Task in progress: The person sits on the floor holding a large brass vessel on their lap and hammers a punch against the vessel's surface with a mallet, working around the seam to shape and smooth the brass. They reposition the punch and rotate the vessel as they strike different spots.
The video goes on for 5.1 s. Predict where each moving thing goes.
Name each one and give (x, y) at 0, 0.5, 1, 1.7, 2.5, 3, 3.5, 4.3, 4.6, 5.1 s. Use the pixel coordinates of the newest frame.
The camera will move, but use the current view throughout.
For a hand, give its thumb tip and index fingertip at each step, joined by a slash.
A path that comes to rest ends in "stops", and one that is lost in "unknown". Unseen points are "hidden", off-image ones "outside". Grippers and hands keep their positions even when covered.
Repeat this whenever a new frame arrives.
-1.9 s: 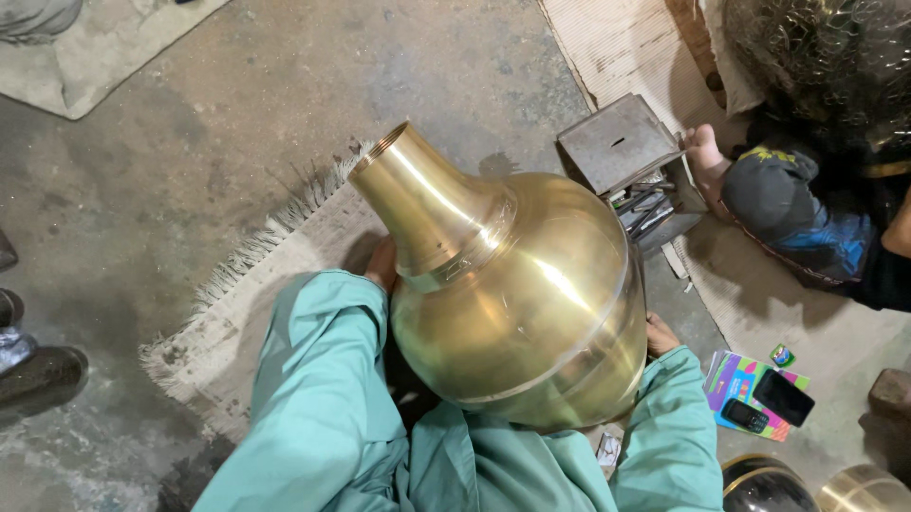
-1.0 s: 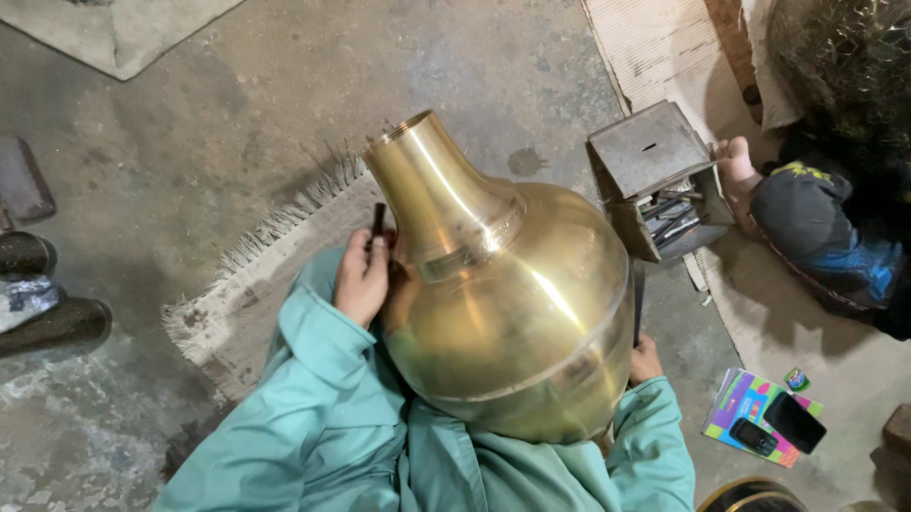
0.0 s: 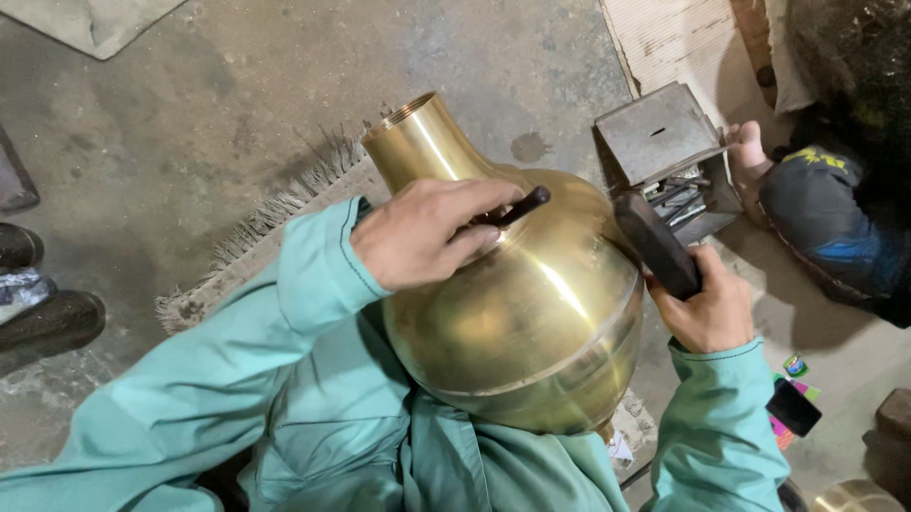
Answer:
small dark metal punch: (515, 212) (537, 216) (539, 221) (541, 223) (535, 229) (530, 230) (526, 230) (520, 232) (511, 231) (468, 222)
dark flat wooden mallet: (672, 263) (695, 226) (707, 190) (657, 211) (681, 209) (704, 211) (648, 225) (709, 208) (646, 217) (637, 193)
left hand: (499, 237)/(519, 189) (507, 234)/(539, 201) (502, 234)/(551, 204) (502, 234)/(549, 205) (501, 241)/(543, 214) (494, 245)/(536, 217) (494, 248)/(533, 217) (487, 251)/(530, 223) (486, 252)/(529, 208) (465, 243)/(469, 196)
right hand: (652, 276)/(679, 260) (664, 229)/(690, 214) (636, 197)/(655, 199) (634, 207)/(647, 202) (638, 209)/(649, 193) (648, 213)/(659, 197) (655, 231)/(655, 208) (649, 216)/(661, 202) (651, 213)/(655, 205) (638, 197)/(655, 171)

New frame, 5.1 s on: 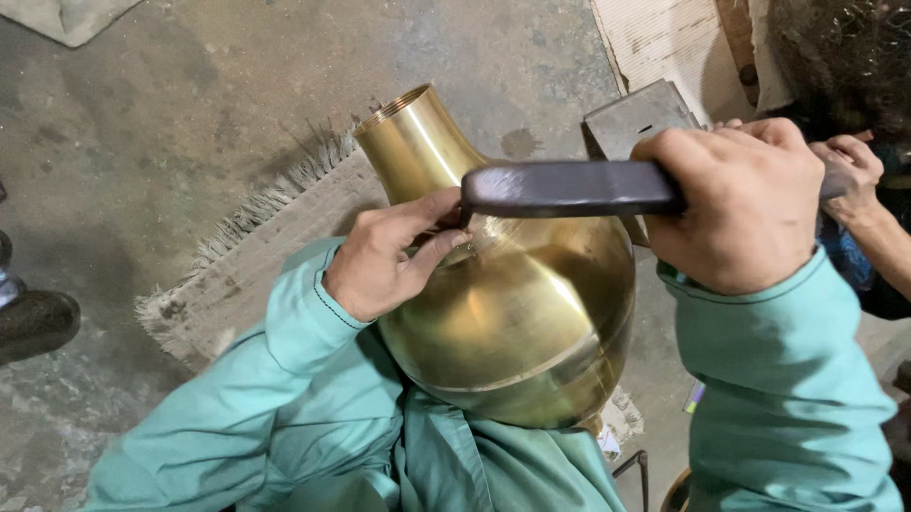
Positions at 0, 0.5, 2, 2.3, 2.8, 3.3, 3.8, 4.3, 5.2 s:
small dark metal punch: (463, 218) (423, 240) (414, 248) (420, 242) (429, 232) (482, 201) (507, 211) (518, 230) (459, 218)
dark flat wooden mallet: (633, 188) (555, 171) (627, 180) (624, 206) (643, 174) (646, 167) (674, 176) (715, 184) (628, 165)
left hand: (460, 239)/(464, 191) (437, 244)/(440, 217) (444, 255)/(413, 227) (444, 258)/(427, 237) (450, 242)/(442, 211) (476, 234)/(482, 192) (488, 241)/(515, 193) (492, 253)/(528, 213) (462, 242)/(464, 200)
right hand: (635, 193)/(652, 166) (580, 171)/(573, 144) (631, 184)/(623, 149) (574, 193)/(583, 187) (610, 152)/(608, 151) (642, 181)/(652, 156) (626, 191)/(644, 183) (639, 196)/(647, 193) (620, 177)/(644, 155)

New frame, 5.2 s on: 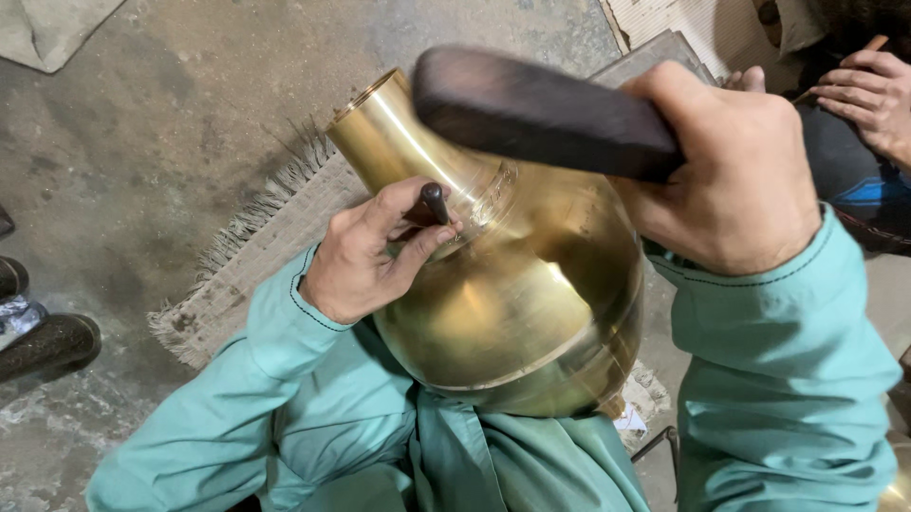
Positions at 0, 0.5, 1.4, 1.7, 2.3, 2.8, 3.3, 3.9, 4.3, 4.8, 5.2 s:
small dark metal punch: (437, 208) (466, 197) (513, 220) (513, 228) (484, 203) (441, 203) (443, 201) (493, 221) (506, 245) (500, 253) (497, 254)
dark flat wooden mallet: (612, 131) (624, 153) (648, 199) (705, 214) (755, 209) (665, 179) (606, 112) (660, 184) (666, 227) (679, 252) (667, 244)
left hand: (444, 233)/(440, 189) (461, 232)/(467, 175) (472, 233)/(533, 205) (476, 240)/(537, 216) (460, 233)/(492, 181) (437, 233)/(438, 179) (444, 237)/(445, 188) (468, 248)/(512, 201) (465, 254)/(521, 238) (473, 262)/(523, 251) (469, 265)/(515, 245)
right hand: (606, 145)/(630, 117) (626, 168)/(633, 128) (641, 205)/(639, 181) (646, 181)/(673, 167) (664, 228)/(698, 204) (664, 182)/(697, 169) (588, 161)/(629, 126) (651, 208)/(651, 171) (646, 222)/(655, 193) (640, 188)/(656, 180) (637, 210)/(651, 199)

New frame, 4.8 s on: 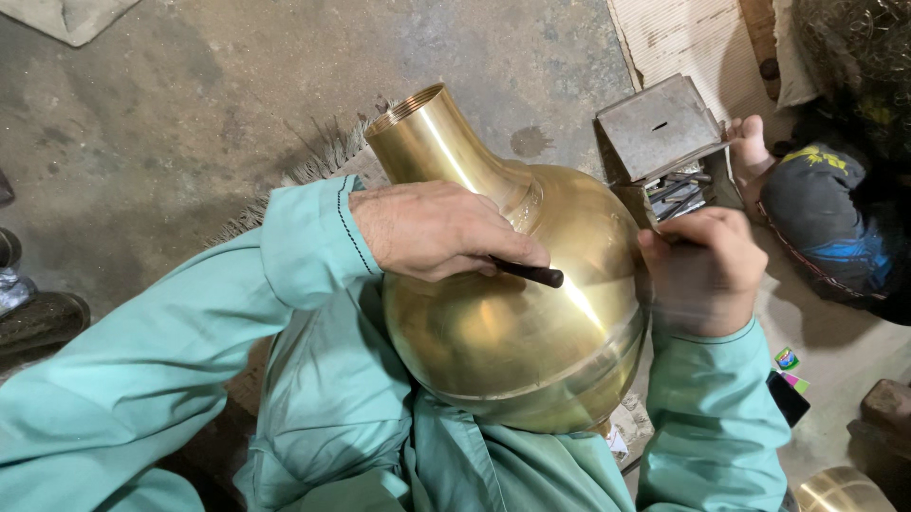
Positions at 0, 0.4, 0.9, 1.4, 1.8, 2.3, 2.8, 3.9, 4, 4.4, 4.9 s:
small dark metal punch: (527, 270) (522, 271) (518, 269) (508, 269) (527, 234) (533, 250) (528, 251) (491, 240) (485, 240) (455, 240) (447, 242)
dark flat wooden mallet: (690, 284) (678, 275) (674, 276) (645, 268) (670, 230) (705, 239) (699, 251) (744, 199) (650, 218) (632, 209) (610, 205)
left hand: (500, 277)/(549, 270) (494, 279)/(541, 264) (489, 274)/(536, 263) (473, 266)/(524, 254) (495, 258)/(547, 221) (484, 257)/(550, 241) (486, 254)/(546, 237) (468, 264)/(498, 224) (466, 262)/(490, 225) (456, 258)/(471, 221) (453, 261)/(460, 238)
right hand: (657, 221)/(675, 216) (650, 240)/(666, 232) (649, 248)/(673, 228) (644, 262)/(646, 233) (657, 239)/(679, 221) (646, 235)/(665, 221) (666, 223)/(685, 216) (670, 211)/(671, 209) (689, 221)/(673, 195) (668, 213)/(661, 185) (649, 201)/(638, 171)

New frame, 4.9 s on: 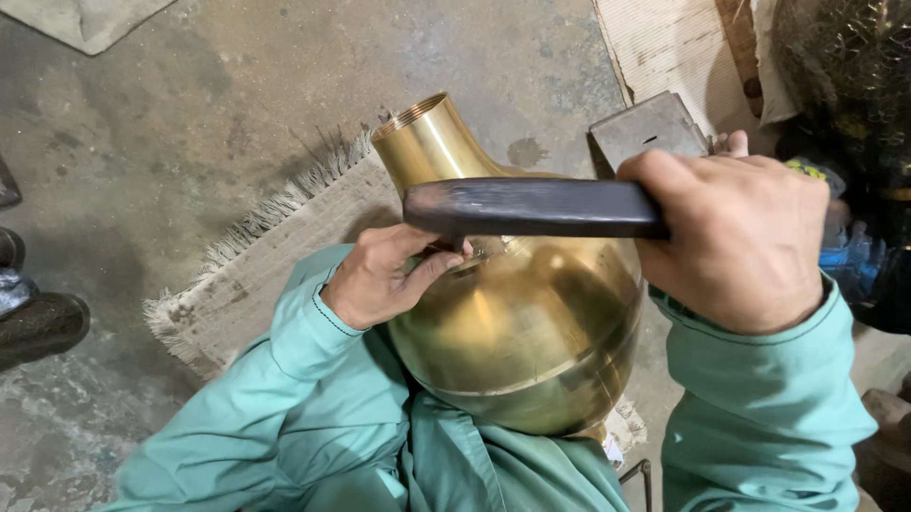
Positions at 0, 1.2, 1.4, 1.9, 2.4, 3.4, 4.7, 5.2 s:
small dark metal punch: (448, 245) (326, 224) (330, 222) (345, 223) (341, 238) (325, 219) (542, 220) (545, 227)
dark flat wooden mallet: (605, 208) (666, 308) (670, 308) (688, 301) (703, 314) (695, 287) (672, 208) (712, 205)
left hand: (454, 263)/(462, 241) (354, 228)/(329, 196) (359, 221)/(334, 188) (377, 218)/(353, 185) (377, 225)/(347, 183) (353, 217)/(332, 186) (513, 241)/(550, 212) (512, 242)/(548, 212)
right hand: (641, 204)/(631, 176) (646, 295)/(666, 300) (649, 293)/(667, 302) (667, 272)/(696, 282) (686, 280)/(718, 292) (652, 280)/(660, 280) (673, 215)/(694, 199) (655, 208)/(669, 200)

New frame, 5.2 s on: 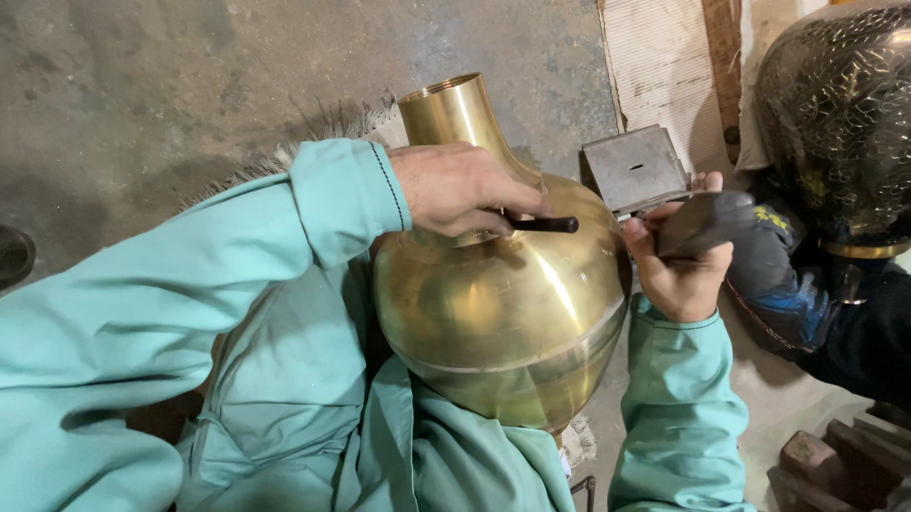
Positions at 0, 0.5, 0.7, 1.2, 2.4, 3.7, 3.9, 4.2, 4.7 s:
small dark metal punch: (539, 225) (535, 228) (533, 229) (525, 229) (506, 215) (423, 210) (423, 218) (426, 217) (431, 216)
dark flat wooden mallet: (693, 229) (665, 238) (678, 239) (637, 244) (645, 227) (580, 159) (587, 164) (629, 172) (575, 139)
left hand: (505, 235)/(544, 211) (500, 237)/(543, 216) (499, 241)/(537, 219) (489, 233)/(537, 212) (484, 237)/(517, 200) (445, 227)/(431, 209) (445, 231)/(431, 209) (446, 233)/(441, 212) (444, 230)/(433, 206)
right hand: (640, 226)/(655, 219) (652, 243)/(640, 232) (641, 228)/(653, 246) (631, 254)/(647, 227) (660, 234)/(658, 202) (565, 121)/(576, 142) (586, 139)/(581, 142) (545, 145)/(553, 140) (578, 125)/(584, 107)

